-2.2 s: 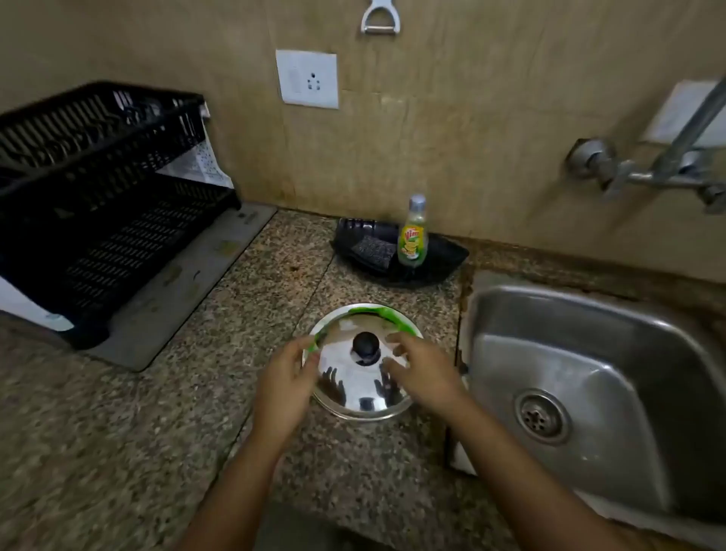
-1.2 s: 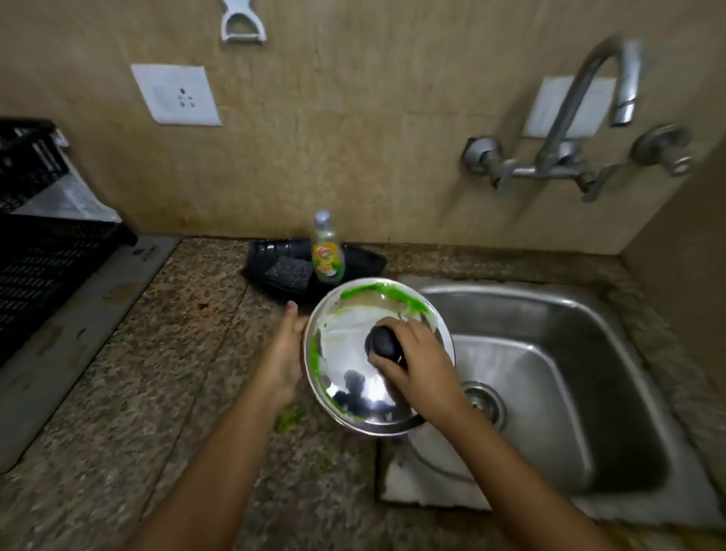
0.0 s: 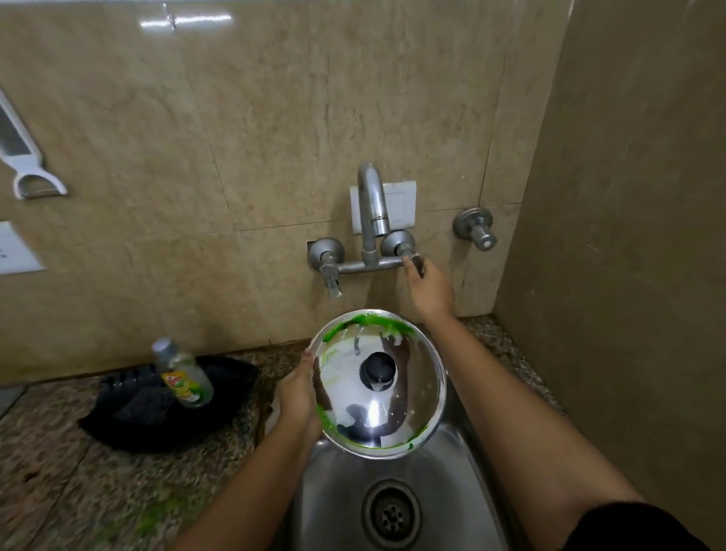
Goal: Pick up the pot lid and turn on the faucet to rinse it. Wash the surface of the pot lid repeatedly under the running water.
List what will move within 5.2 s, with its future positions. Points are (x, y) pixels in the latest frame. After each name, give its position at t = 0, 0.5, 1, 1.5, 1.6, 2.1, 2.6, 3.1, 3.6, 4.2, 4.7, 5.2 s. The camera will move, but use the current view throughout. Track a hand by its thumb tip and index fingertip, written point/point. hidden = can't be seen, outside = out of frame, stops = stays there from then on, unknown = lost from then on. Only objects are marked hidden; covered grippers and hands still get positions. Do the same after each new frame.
steel pot lid with black knob: (378, 384) (383, 389) (389, 403) (391, 403) (397, 406) (384, 402) (368, 387) (373, 392) (371, 387) (387, 387) (380, 390) (361, 380)
left hand: (315, 349)/(330, 363) (320, 353)/(336, 363) (328, 358)/(342, 369) (329, 359)/(345, 373) (333, 358)/(349, 370) (326, 360)/(344, 374) (302, 358)/(320, 374) (308, 358)/(323, 371) (304, 359)/(324, 369) (313, 339)/(353, 354) (315, 354)/(339, 368) (294, 358)/(316, 371)
right hand: (406, 255)/(407, 269) (410, 252)/(402, 272) (345, 372)/(354, 334) (371, 358)/(394, 328) (349, 372)/(362, 332) (379, 352)/(401, 333) (386, 436)/(359, 406) (393, 346)/(381, 323) (402, 325)/(404, 323) (395, 317)/(391, 322) (400, 318)/(400, 320) (396, 348)/(401, 322)

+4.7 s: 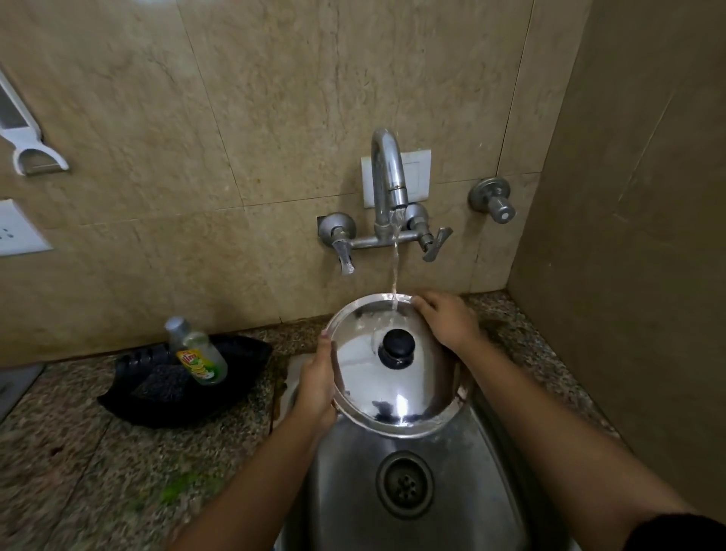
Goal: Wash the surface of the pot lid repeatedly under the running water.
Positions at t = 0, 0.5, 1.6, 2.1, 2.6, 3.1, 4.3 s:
steel pot lid with black knob: (396, 366) (377, 355) (383, 330) (373, 381) (374, 403) (389, 360) (409, 364)
left hand: (330, 330)/(354, 344) (308, 334)/(330, 347) (318, 312)/(342, 329) (294, 351)/(341, 384) (304, 376)/(326, 382) (321, 337)/(345, 348) (337, 333)/(362, 348)
right hand: (415, 294)/(414, 296) (412, 323)/(415, 298) (386, 349)/(398, 299) (394, 366)/(384, 353) (398, 359)/(413, 339) (410, 355)/(419, 315) (357, 374)/(350, 334)

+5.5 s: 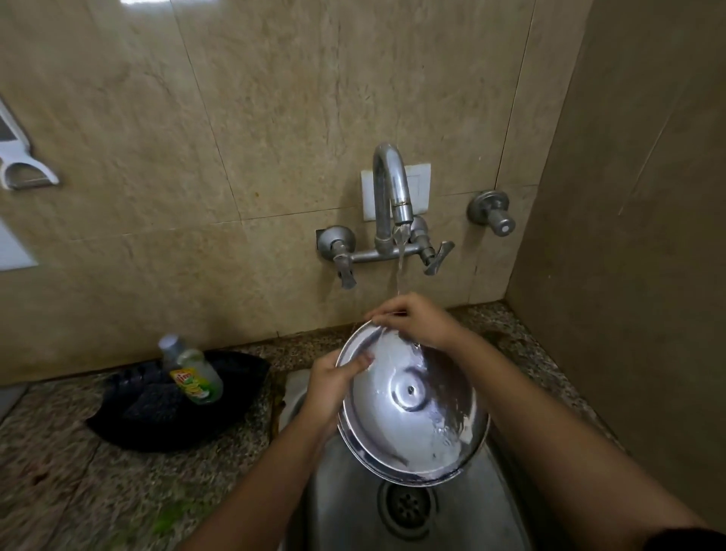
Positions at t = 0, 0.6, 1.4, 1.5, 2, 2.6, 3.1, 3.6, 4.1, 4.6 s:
steel pot lid with black knob: (412, 398) (406, 393) (398, 400) (388, 389) (403, 400) (390, 392) (409, 384) (404, 391) (400, 395) (396, 397)
left hand: (371, 357)/(372, 350) (373, 355)/(375, 347) (363, 362)/(365, 355) (347, 362)/(348, 358) (377, 349)/(379, 343) (348, 356)/(351, 352) (335, 349)/(362, 360) (331, 357)/(359, 370) stops
right hand: (374, 320)/(367, 320) (394, 309)/(391, 314) (365, 324)/(361, 322) (402, 308)/(397, 309) (378, 316)/(376, 321) (415, 315)/(410, 316) (344, 367)/(344, 327) (364, 356)/(378, 315) (387, 351)/(402, 312) (418, 408)/(402, 368)

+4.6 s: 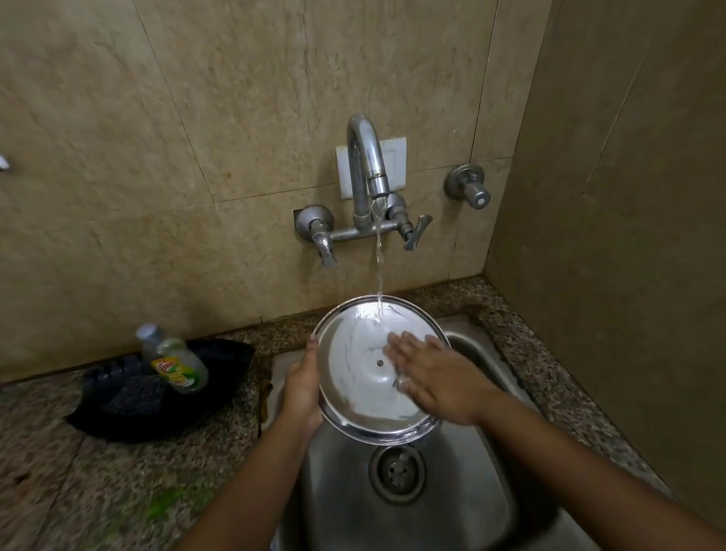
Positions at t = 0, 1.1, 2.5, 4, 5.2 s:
steel pot lid with black knob: (381, 369) (393, 380) (383, 381) (384, 347) (388, 360)
left hand: (320, 335)/(340, 350) (360, 344)/(361, 332) (357, 318)/(361, 326) (314, 319)/(342, 333) (333, 320)/(346, 330)
right hand: (403, 378)/(386, 341) (350, 307)/(342, 306) (345, 306)/(346, 308) (328, 376)/(320, 326) (427, 301)/(426, 325)

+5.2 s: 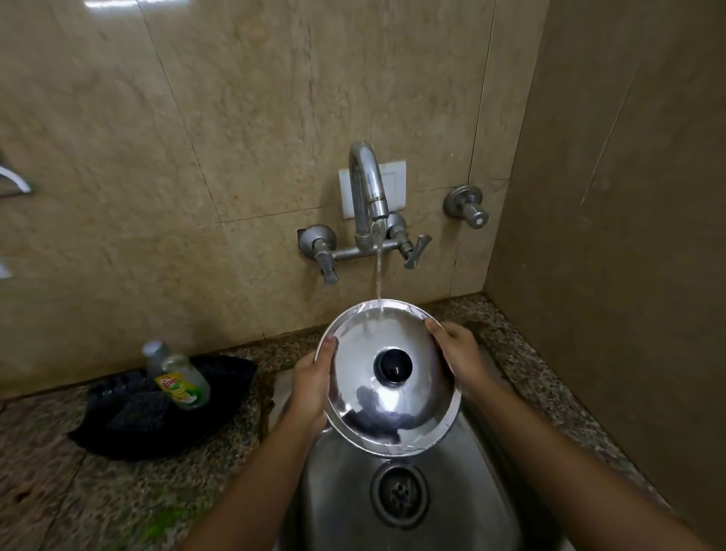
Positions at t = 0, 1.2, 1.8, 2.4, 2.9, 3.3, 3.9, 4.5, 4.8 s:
steel pot lid with black knob: (389, 377) (386, 376) (381, 380) (340, 346) (377, 328) (396, 333) (381, 352) (384, 376) (365, 363)
left hand: (335, 336)/(347, 347) (345, 325)/(352, 337) (339, 311)/(352, 334) (276, 356)/(297, 364) (315, 330)/(332, 346) (332, 318)/(350, 335) (328, 323)/(343, 335) (347, 331)/(350, 349) (308, 332)/(320, 352)
right hand: (427, 318)/(426, 342) (395, 293)/(402, 314) (341, 319)/(374, 324) (398, 312)/(383, 320) (441, 296)/(419, 305) (464, 311)/(442, 321) (428, 309)/(431, 331) (378, 307)/(396, 322) (401, 303)/(405, 321)

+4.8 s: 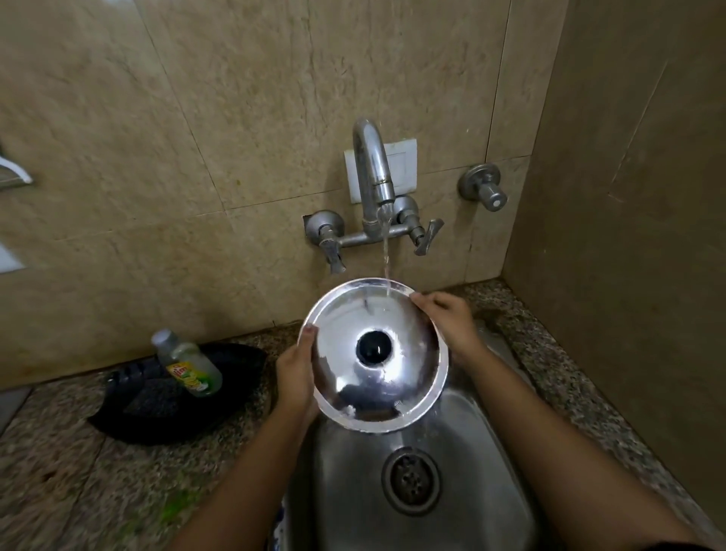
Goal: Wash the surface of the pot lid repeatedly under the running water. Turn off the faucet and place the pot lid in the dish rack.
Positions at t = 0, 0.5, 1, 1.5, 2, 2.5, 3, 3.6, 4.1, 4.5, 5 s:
steel pot lid with black knob: (373, 354) (402, 347) (396, 358) (413, 355) (385, 348) (383, 341) (390, 341) (369, 349) (386, 367) (295, 343) outside
left hand: (315, 323)/(328, 343) (351, 331)/(362, 345) (351, 334)/(378, 350) (341, 330)/(373, 335) (322, 333)/(350, 343) (327, 332)/(348, 342) (340, 311)/(351, 319) (307, 328)/(320, 331) (303, 391)/(313, 379) (193, 408)/(207, 389) outside
right hand: (411, 293)/(415, 312) (423, 323)/(415, 312) (381, 412)/(370, 381) (365, 341)/(367, 301) (400, 400)/(389, 365) (423, 309)/(416, 308) (420, 242)/(425, 240) (417, 296)/(421, 287) (436, 344)/(430, 333) (349, 329)/(344, 316) (36, 342)/(36, 336)

